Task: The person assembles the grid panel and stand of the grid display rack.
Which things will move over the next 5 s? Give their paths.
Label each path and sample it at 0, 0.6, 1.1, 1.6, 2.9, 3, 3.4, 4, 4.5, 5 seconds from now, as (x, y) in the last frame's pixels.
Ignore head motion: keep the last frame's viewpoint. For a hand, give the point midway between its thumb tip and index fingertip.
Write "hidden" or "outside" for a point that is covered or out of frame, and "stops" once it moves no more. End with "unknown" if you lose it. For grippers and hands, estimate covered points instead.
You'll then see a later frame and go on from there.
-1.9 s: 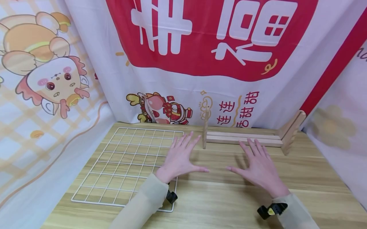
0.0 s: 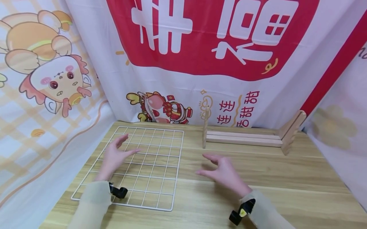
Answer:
white wire grid panel: (138, 162) (138, 162) (138, 162) (137, 161) (152, 163) (152, 163) (153, 162) (152, 158) (153, 158) (154, 154)
left hand: (131, 141) (114, 145) (108, 146) (107, 147) (118, 148) (118, 148) (115, 144) (114, 143) (113, 138) (111, 134)
right hand: (197, 163) (183, 167) (178, 172) (177, 172) (187, 166) (187, 166) (188, 166) (192, 160) (193, 158) (194, 155)

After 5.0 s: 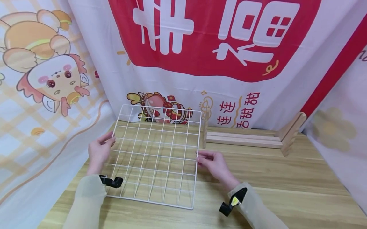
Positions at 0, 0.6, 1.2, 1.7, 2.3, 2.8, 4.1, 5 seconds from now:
white wire grid panel: (154, 155) (154, 148) (154, 141) (154, 137) (153, 136) stops
left hand: (111, 134) (109, 128) (106, 122) (104, 118) (100, 118) (100, 119) (99, 118) (113, 118)
right hand: (194, 156) (197, 151) (199, 147) stops

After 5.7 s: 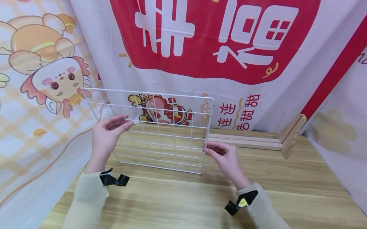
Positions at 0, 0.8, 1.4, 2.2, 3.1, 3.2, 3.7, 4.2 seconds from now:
white wire grid panel: (153, 136) (149, 138) (146, 140) stops
left hand: (127, 119) (125, 121) (120, 122) stops
right hand: (202, 147) (199, 148) (201, 148) (210, 148) (230, 149) (234, 149) (248, 151) (265, 153)

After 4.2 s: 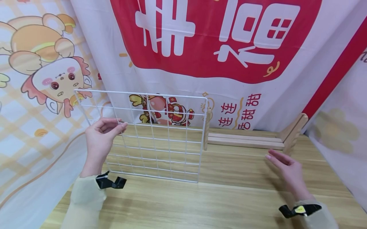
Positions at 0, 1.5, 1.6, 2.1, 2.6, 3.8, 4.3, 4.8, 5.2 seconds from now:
wooden stand: (249, 140) (249, 140) (249, 140) (249, 140) (249, 140) (250, 141) (247, 143) (246, 145) (245, 146)
right hand: (266, 152) (301, 137) (301, 135) (299, 131) (296, 125) (293, 121) (295, 123) (297, 126) (296, 127)

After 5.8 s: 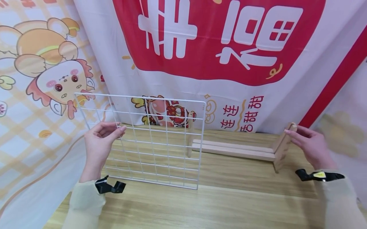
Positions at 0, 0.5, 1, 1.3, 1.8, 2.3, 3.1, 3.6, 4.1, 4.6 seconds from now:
white wire grid panel: (146, 144) (145, 144) (145, 144) (145, 144) (145, 144) (145, 144) (155, 144) (160, 143) (172, 146) (186, 146)
wooden stand: (235, 150) (225, 153) (214, 156) (210, 157) (207, 158) stops
left hand: (120, 126) (120, 126) (119, 125) (119, 125) (119, 125) (118, 125) (129, 122) (134, 119) (146, 117) (160, 114)
right hand: (286, 129) (275, 132) (263, 134) (259, 135) (257, 136) (257, 137) stops

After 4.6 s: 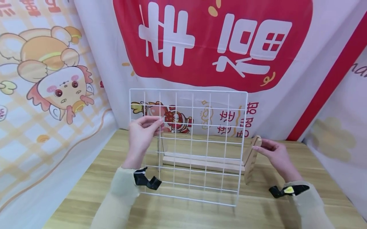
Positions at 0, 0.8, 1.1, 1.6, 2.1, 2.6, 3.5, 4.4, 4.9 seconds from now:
white wire grid panel: (185, 149) (195, 141) (198, 136) (204, 124) (206, 112) (209, 106) (215, 91) (212, 88) (209, 86)
left hand: (159, 119) (170, 109) (174, 102) (178, 90) (180, 79) (183, 71) (186, 57) (183, 56) (180, 56)

